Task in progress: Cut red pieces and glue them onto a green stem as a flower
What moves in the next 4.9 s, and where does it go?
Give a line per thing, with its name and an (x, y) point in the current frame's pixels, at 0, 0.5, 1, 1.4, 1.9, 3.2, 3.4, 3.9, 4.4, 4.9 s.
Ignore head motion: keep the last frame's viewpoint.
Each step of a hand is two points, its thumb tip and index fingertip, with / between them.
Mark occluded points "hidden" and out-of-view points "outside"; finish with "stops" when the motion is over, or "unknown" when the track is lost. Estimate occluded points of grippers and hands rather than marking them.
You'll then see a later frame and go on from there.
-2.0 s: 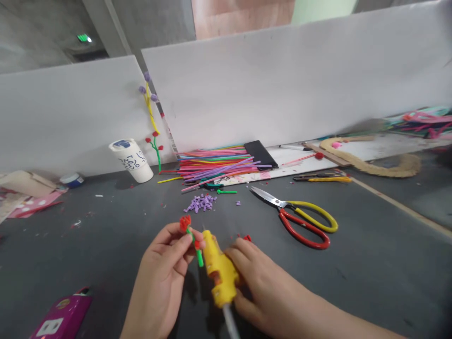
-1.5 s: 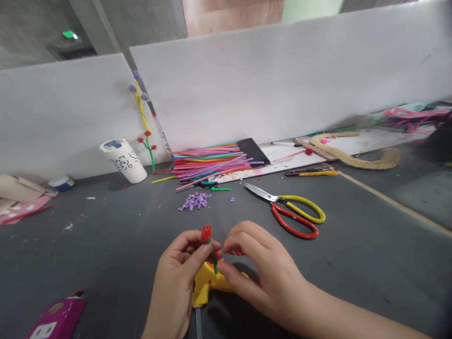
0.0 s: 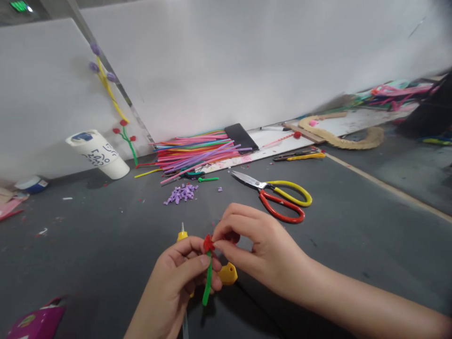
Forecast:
red flower with green stem: (209, 267) (208, 268) (207, 271) (208, 272) (191, 258) (178, 245) (190, 253) (208, 263) (210, 265) (208, 267)
small red pipe cleaner piece: hidden hidden hidden hidden (214, 230) (206, 201) stops
small red pipe cleaner piece: hidden hidden hidden hidden hidden hidden (212, 231) (213, 247) hidden hidden
left hand: (215, 253)/(215, 255) (216, 256)/(213, 258) (212, 261)/(212, 259) (213, 259)/(213, 261) (195, 245)/(198, 241) (179, 237)/(178, 235) (193, 241)/(194, 241) (213, 251)/(212, 252) (218, 254)/(214, 256) (214, 257)/(214, 255)
right hand: (218, 241)/(216, 253) (218, 244)/(217, 252) (220, 255)/(215, 262) (221, 249)/(213, 256) (217, 228)/(221, 238) (212, 229)/(209, 236) (215, 227)/(206, 230) (221, 241)/(218, 252) (218, 246)/(221, 256) (219, 263)/(216, 266)

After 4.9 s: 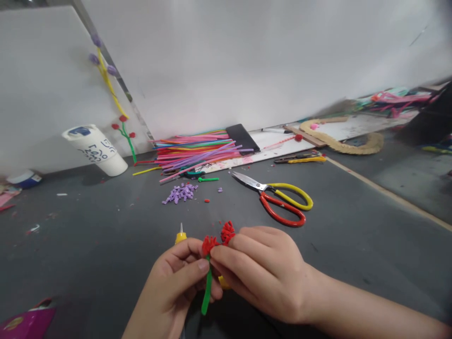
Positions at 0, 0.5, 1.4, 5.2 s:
right hand: (221, 268)/(217, 270) (221, 268)/(218, 271) (226, 271)/(216, 265) (230, 271)/(220, 277)

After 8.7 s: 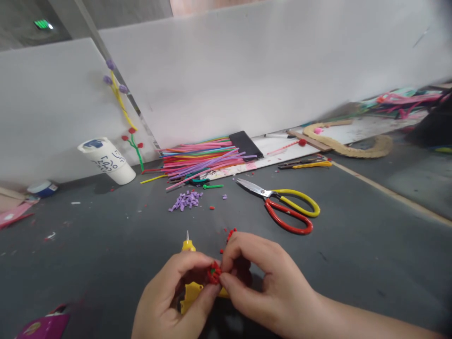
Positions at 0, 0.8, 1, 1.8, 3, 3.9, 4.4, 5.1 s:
red flower with green stem: (215, 273) (214, 274) (215, 274) (220, 292) (222, 299) (222, 297) stops
right hand: (228, 278)/(229, 283) (230, 274)/(229, 282) (228, 274)/(230, 280) (224, 276)/(228, 286) (231, 271)/(212, 270) (229, 277)/(224, 282) (229, 276)/(220, 283) (228, 274)/(219, 281)

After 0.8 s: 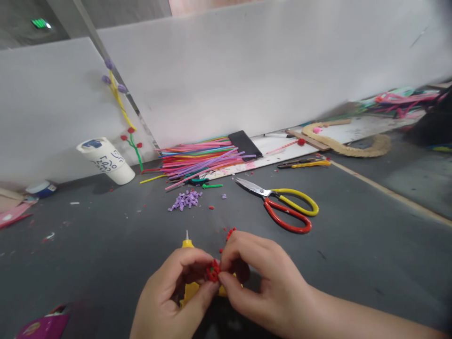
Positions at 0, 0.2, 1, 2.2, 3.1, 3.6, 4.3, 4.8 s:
red flower with green stem: (213, 273) (214, 273) (219, 290) (221, 298) (221, 296) (223, 296) (224, 294) (216, 293)
left hand: (213, 275)/(217, 267) (213, 276)/(216, 269) (214, 270)/(209, 260) (220, 276)/(204, 259) (225, 273)/(205, 259) (223, 272)/(208, 260) (214, 273)/(212, 264) (213, 266)/(215, 260)
right hand: (229, 272)/(228, 281) (227, 273)/(229, 279) (224, 275)/(227, 284) (230, 270)/(211, 269) (228, 275)/(223, 281) (228, 274)/(219, 282) (227, 273)/(219, 280) (224, 276)/(216, 278)

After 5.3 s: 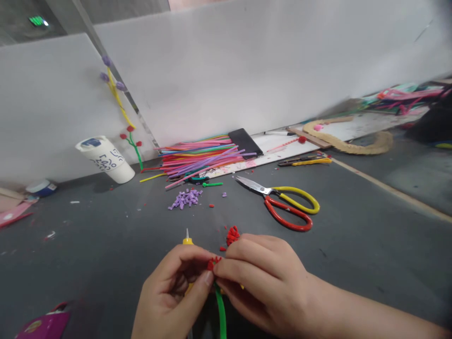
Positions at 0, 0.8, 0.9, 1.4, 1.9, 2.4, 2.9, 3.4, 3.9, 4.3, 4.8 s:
red flower with green stem: (219, 294) (218, 295) (217, 294) (212, 270) (209, 272) (210, 274) (211, 270) (216, 290) (218, 293) stops
left hand: (213, 267)/(212, 262) (215, 269)/(214, 264) (216, 267)/(213, 263) (203, 262)/(195, 251) (213, 274)/(217, 268) (212, 275)/(217, 275) (207, 276)/(212, 263) (214, 272)/(210, 260) (216, 273)/(214, 263) (218, 273)/(216, 261) (219, 276)/(214, 265)
right hand: (221, 279)/(217, 281) (227, 282)/(222, 285) (228, 280)/(223, 286) (220, 276)/(222, 287) (218, 275)/(216, 295) (217, 278)/(218, 299) (216, 274)/(213, 288) (224, 273)/(225, 285) (223, 277)/(213, 276) (223, 279)/(212, 274) (222, 279)/(209, 277)

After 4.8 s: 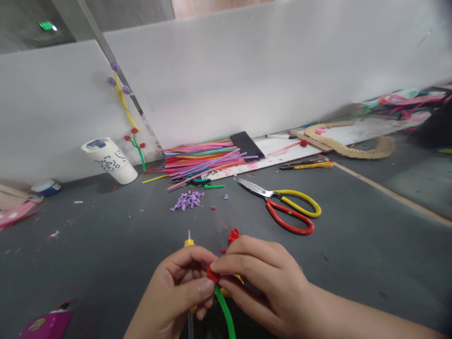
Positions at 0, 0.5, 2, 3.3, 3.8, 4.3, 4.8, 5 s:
yellow hot glue gun: (190, 245) (190, 245) (190, 245) (190, 245) (184, 294) (184, 304) (186, 287) (199, 264)
red flower with green stem: (220, 297) (219, 296) (214, 284) (171, 255) (165, 251) (140, 234) (161, 247) (146, 247)
left hand: (222, 277)/(217, 266) (222, 278)/(219, 266) (221, 265)/(213, 261) (174, 236)/(166, 237) (168, 232)/(161, 232) (141, 214)/(131, 216) (166, 230)/(159, 227) (152, 230)/(145, 227)
right hand: (225, 280)/(212, 278) (226, 280)/(213, 280) (225, 269)/(218, 269) (215, 331)/outside (212, 273)/(204, 277) (194, 279)/(204, 287) (212, 290)/(204, 282) (216, 266)/(213, 261)

